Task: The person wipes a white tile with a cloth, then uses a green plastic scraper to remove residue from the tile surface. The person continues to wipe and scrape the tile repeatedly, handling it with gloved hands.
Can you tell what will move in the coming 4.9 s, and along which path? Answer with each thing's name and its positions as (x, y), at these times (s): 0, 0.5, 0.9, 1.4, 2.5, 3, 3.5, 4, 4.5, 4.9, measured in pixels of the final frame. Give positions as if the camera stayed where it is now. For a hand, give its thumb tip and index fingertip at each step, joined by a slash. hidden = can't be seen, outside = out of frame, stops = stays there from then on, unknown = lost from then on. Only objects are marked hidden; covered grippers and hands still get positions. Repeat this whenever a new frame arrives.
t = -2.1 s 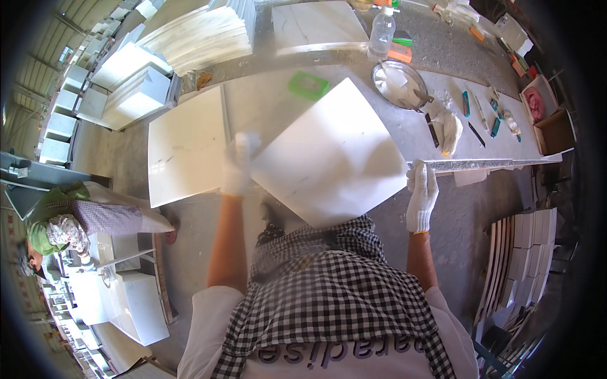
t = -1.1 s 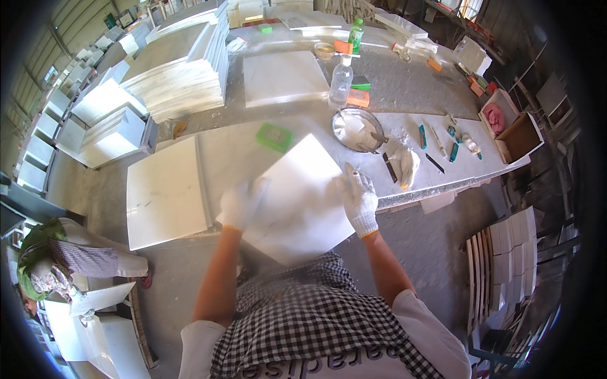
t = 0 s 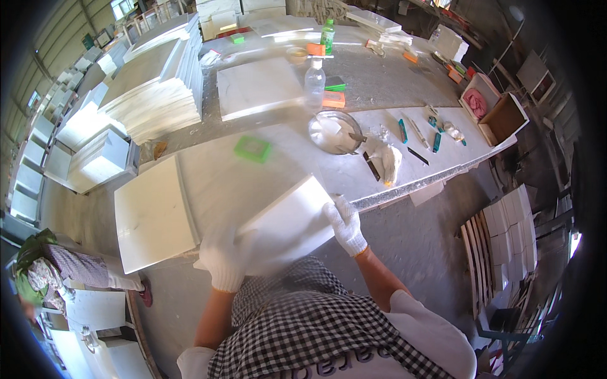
white marble tile: (285, 227) (284, 221) (288, 213) (289, 213) (281, 214) stops
flat metal scraper blade: hidden hidden hidden (355, 137) (310, 163) (311, 159) (308, 159) (307, 164) stops
left hand: (252, 231)/(234, 240) (254, 213)/(239, 217) (264, 196)/(248, 200) (253, 186)/(239, 199) (246, 188)/(235, 199) stops
right hand: (325, 205)/(324, 199) (333, 201)/(332, 199) (339, 198)/(339, 190) (349, 147)/(352, 143) (312, 182)/(313, 173) (309, 181)/(317, 154) (306, 185)/(316, 158) (306, 184)/(314, 160) (321, 189)/(316, 160) (313, 194)/(315, 161)

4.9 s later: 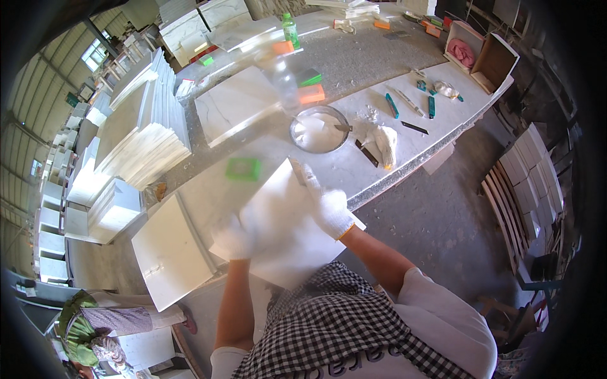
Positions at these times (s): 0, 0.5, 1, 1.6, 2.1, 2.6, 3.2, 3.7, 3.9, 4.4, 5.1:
white marble tile: (285, 226) (287, 224) (289, 225) (281, 234) (291, 238) (298, 235) (301, 239) stops
flat metal scraper blade: (298, 171) (300, 176) (317, 164) (289, 170) (299, 180) (294, 179) (288, 187) (290, 190) (289, 190) (291, 191) (293, 194)
left hand: (245, 210)/(238, 221) (244, 210)/(238, 223) (238, 209)/(236, 218) (226, 227)/(222, 228) (281, 207)/(264, 201) (287, 202)/(268, 213) (293, 212)/(270, 225) stops
right hand: (313, 198)/(305, 166) (323, 195)/(308, 171) (327, 178)/(329, 174) (305, 181)/(304, 180) (317, 194)/(319, 186) (317, 191)/(310, 186) (310, 200)/(304, 195) (313, 200)/(305, 196) (312, 201)/(304, 195) (312, 202)/(303, 196) (318, 205)/(303, 193)

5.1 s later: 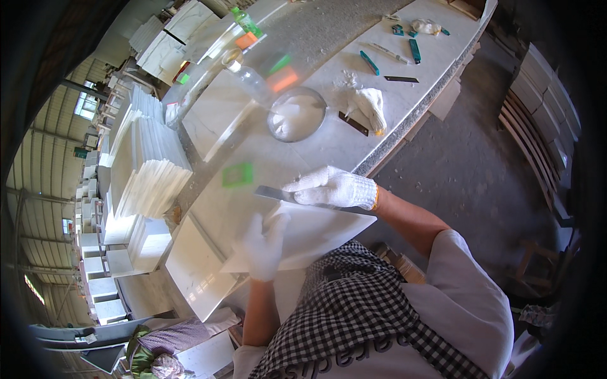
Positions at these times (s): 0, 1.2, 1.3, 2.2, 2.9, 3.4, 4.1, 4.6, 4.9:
flat metal scraper blade: (275, 194) (289, 195) (286, 195) (292, 199) (291, 188) (291, 183) (293, 183) (287, 188) (283, 193)
left hand: (282, 215)/(263, 234) (283, 217)/(264, 234) (285, 215)/(266, 231) (287, 218)/(269, 232) (279, 213)/(263, 232) (282, 203)/(270, 219) (285, 196)/(266, 200) (281, 200)/(267, 213) (277, 204)/(264, 219)
right hand: (302, 199)/(288, 190) (299, 201)/(292, 196) (298, 200)/(287, 193) (306, 203)/(293, 193) (308, 195)/(305, 193) (308, 195)/(304, 185) (311, 189)/(306, 184) (317, 197)/(307, 192) (313, 205)/(303, 198)

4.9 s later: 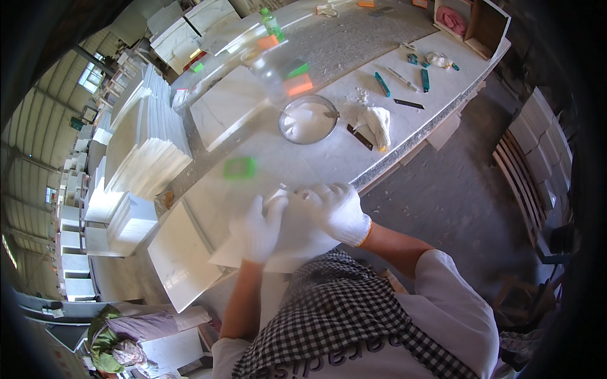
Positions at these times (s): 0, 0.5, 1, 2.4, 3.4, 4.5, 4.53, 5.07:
white marble tile: (286, 232) (284, 238) (284, 238) (287, 228) (286, 219) stops
flat metal scraper blade: (288, 189) (285, 195) (284, 196) (309, 155) (301, 167) (306, 165) (305, 164) (300, 147)
left hand: (281, 199)/(264, 212) (277, 203)/(260, 217) (276, 205)/(260, 219) (303, 192)/(284, 201) (304, 181)/(290, 171) (303, 180)/(291, 180) (303, 179)/(291, 180) (304, 177)/(280, 160)
right hand: (315, 205)/(307, 197) (308, 210)/(301, 201) (309, 211)/(301, 202) (327, 159)/(326, 155) (306, 150)/(317, 151) (317, 151)/(315, 152) (315, 151)/(314, 152) (319, 140)/(315, 132)

